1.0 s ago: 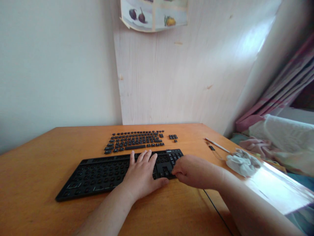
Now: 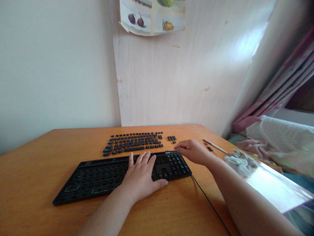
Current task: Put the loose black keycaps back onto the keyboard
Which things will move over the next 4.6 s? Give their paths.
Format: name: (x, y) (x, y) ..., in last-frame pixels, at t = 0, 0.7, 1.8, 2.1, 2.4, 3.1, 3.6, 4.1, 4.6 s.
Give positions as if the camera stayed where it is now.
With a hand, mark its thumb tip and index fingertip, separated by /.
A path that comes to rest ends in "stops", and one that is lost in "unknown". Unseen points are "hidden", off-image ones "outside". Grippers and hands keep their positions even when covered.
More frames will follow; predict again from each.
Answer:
black keycap: (174, 142) (174, 142) (171, 142) (164, 162) (163, 168) (163, 171) stops
right hand: (179, 150)/(175, 152) (179, 143)/(177, 141) (172, 144)/(172, 144) (170, 165)/(167, 164) (169, 169)/(167, 170) (169, 171)/(167, 172) stops

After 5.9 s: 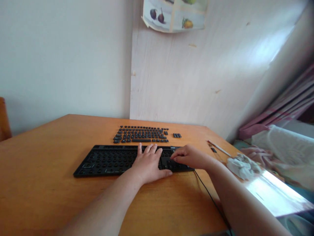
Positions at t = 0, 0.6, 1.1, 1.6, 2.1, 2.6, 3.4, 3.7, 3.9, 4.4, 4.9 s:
right hand: (178, 160)/(172, 162) (178, 163)/(170, 165) (178, 164)/(170, 165) (178, 164)/(170, 167) (178, 164)/(170, 167) (178, 163)/(170, 165) (191, 142)/(189, 144) (190, 143)/(190, 147) stops

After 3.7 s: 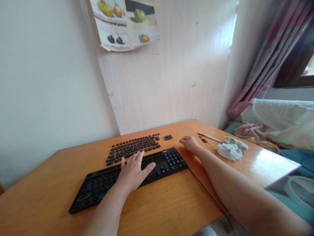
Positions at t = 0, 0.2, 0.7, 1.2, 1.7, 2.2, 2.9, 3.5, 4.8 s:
left hand: (152, 165)/(144, 152) (154, 173)/(145, 153) (156, 180)/(146, 155) (158, 181)/(146, 156) (158, 184)/(146, 157) stops
right hand: (181, 142)/(182, 145) (181, 143)/(182, 146) (181, 143)/(182, 147) (181, 144)/(181, 147) (180, 143)/(181, 147) (180, 144)/(179, 147) (174, 140)/(171, 139) (168, 139)/(166, 138) (168, 141)/(168, 140)

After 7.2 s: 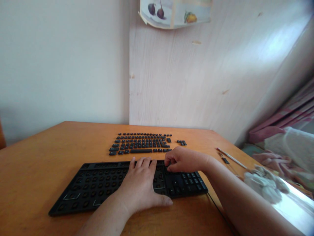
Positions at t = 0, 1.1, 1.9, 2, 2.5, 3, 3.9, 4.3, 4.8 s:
right hand: (173, 171)/(169, 169) (171, 171)/(167, 168) (172, 174)/(170, 173) (172, 175)/(170, 174) (172, 174)/(170, 174) (172, 175)/(171, 175) (173, 172)/(170, 174) (178, 173)/(173, 180) (176, 177)/(171, 180)

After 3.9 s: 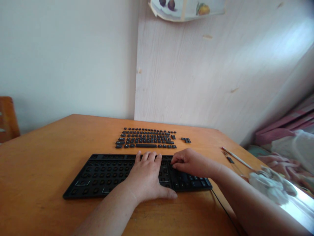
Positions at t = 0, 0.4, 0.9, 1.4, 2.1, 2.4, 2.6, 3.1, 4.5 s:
left hand: (177, 199)/(163, 156) (176, 199)/(163, 156) (176, 198)/(163, 156) (177, 198)/(162, 156) (175, 197)/(162, 155) (173, 195)/(161, 155) stops
right hand: (178, 166)/(175, 169) (183, 168)/(178, 175) (181, 171)/(176, 175) (182, 172)/(179, 177) (190, 141)/(184, 139) (194, 142)/(189, 139) (191, 145)/(186, 141) (190, 144)/(186, 141) (189, 146)/(187, 145)

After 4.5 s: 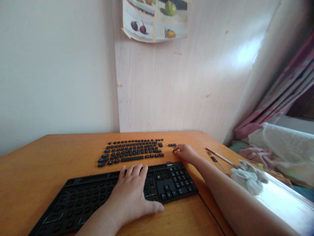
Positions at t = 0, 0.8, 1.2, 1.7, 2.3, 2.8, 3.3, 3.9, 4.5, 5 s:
black keycap: (174, 151) (167, 168) (163, 175) stops
right hand: (176, 152)/(175, 151) (171, 170)/(168, 169) (169, 178)/(166, 176) (169, 178)/(165, 177) (168, 178)/(166, 177) (169, 179)/(167, 178) (169, 179)/(167, 178) (169, 178)/(168, 180) (173, 176)/(165, 182) (172, 176)/(165, 182)

